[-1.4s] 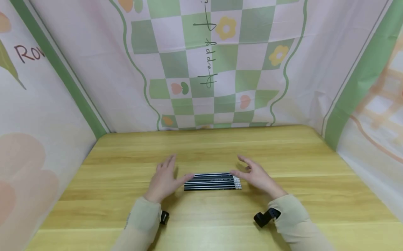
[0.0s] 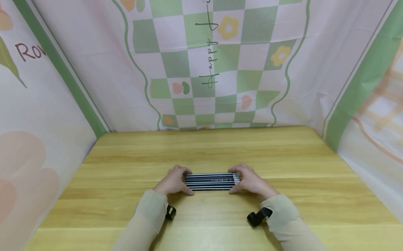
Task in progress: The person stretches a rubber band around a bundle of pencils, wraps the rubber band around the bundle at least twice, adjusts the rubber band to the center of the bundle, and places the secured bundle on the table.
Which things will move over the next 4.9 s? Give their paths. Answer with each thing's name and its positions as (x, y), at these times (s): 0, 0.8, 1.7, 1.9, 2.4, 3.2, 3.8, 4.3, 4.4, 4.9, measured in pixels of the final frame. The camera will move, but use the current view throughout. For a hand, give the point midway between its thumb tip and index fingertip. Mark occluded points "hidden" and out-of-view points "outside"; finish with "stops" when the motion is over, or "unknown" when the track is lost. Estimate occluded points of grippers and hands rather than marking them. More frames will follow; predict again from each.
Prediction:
bundle of black pencils: (212, 182) (212, 183) (211, 183) (212, 183) (212, 183) (211, 183) (211, 183) (213, 176) (213, 175) (214, 170)
left hand: (202, 184) (201, 185) (201, 186) (201, 186) (202, 186) (200, 189) (200, 189) (204, 183) (206, 180) (210, 169)
right hand: (237, 182) (236, 184) (236, 184) (236, 184) (236, 184) (236, 187) (236, 188) (236, 180) (236, 178) (235, 169)

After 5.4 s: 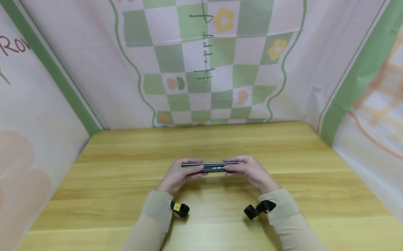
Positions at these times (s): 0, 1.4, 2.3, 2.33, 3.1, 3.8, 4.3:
yellow rubber band: hidden (248, 170) (246, 172) (246, 172) (242, 163) (238, 162) (232, 161)
right hand: (232, 166) (256, 164) (254, 168) (254, 168) (252, 157) (245, 158) (236, 162)

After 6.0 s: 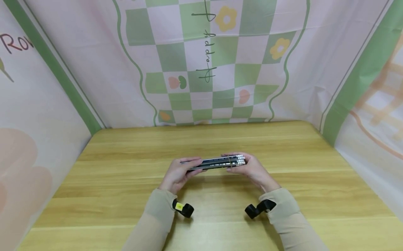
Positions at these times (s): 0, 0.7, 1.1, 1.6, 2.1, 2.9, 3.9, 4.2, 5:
yellow rubber band: (229, 162) (235, 164) (234, 157) (234, 152) (234, 151) (230, 157) stops
right hand: (234, 163) (235, 155) (243, 149) (244, 149) (246, 146) (238, 156) stops

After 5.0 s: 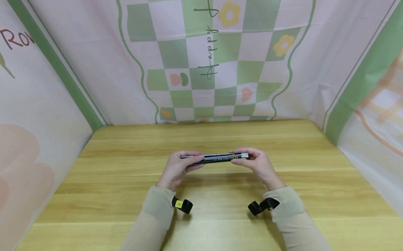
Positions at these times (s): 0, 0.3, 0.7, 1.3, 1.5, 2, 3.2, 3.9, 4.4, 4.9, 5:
bundle of black pencils: (215, 158) (217, 161) (215, 159) (217, 161) (217, 161) (220, 162) (220, 164) stops
yellow rubber band: (234, 157) (233, 159) (232, 159) (234, 160) (234, 160) (233, 160) (232, 165) stops
left hand: (210, 156) (212, 157) (210, 156) (213, 158) (214, 158) (217, 162) (220, 161) (221, 162) stops
right hand: (240, 157) (237, 160) (241, 159) (240, 161) (239, 162) (240, 162) (236, 165) (237, 165) (233, 167) stops

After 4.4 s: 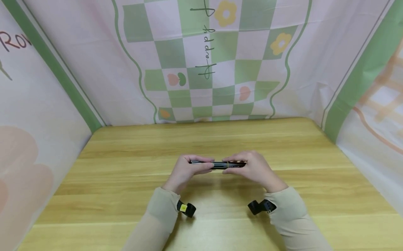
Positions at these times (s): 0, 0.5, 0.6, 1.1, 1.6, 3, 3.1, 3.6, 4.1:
bundle of black pencils: (218, 165) (217, 164) (217, 165) (217, 163) (217, 164) (217, 175) stops
yellow rubber band: (227, 165) (227, 164) (227, 164) (225, 163) (222, 165) (220, 175) stops
left hand: (221, 163) (220, 162) (221, 162) (219, 162) (215, 160) (214, 174) stops
right hand: (231, 167) (231, 166) (231, 166) (231, 163) (236, 164) (238, 175) stops

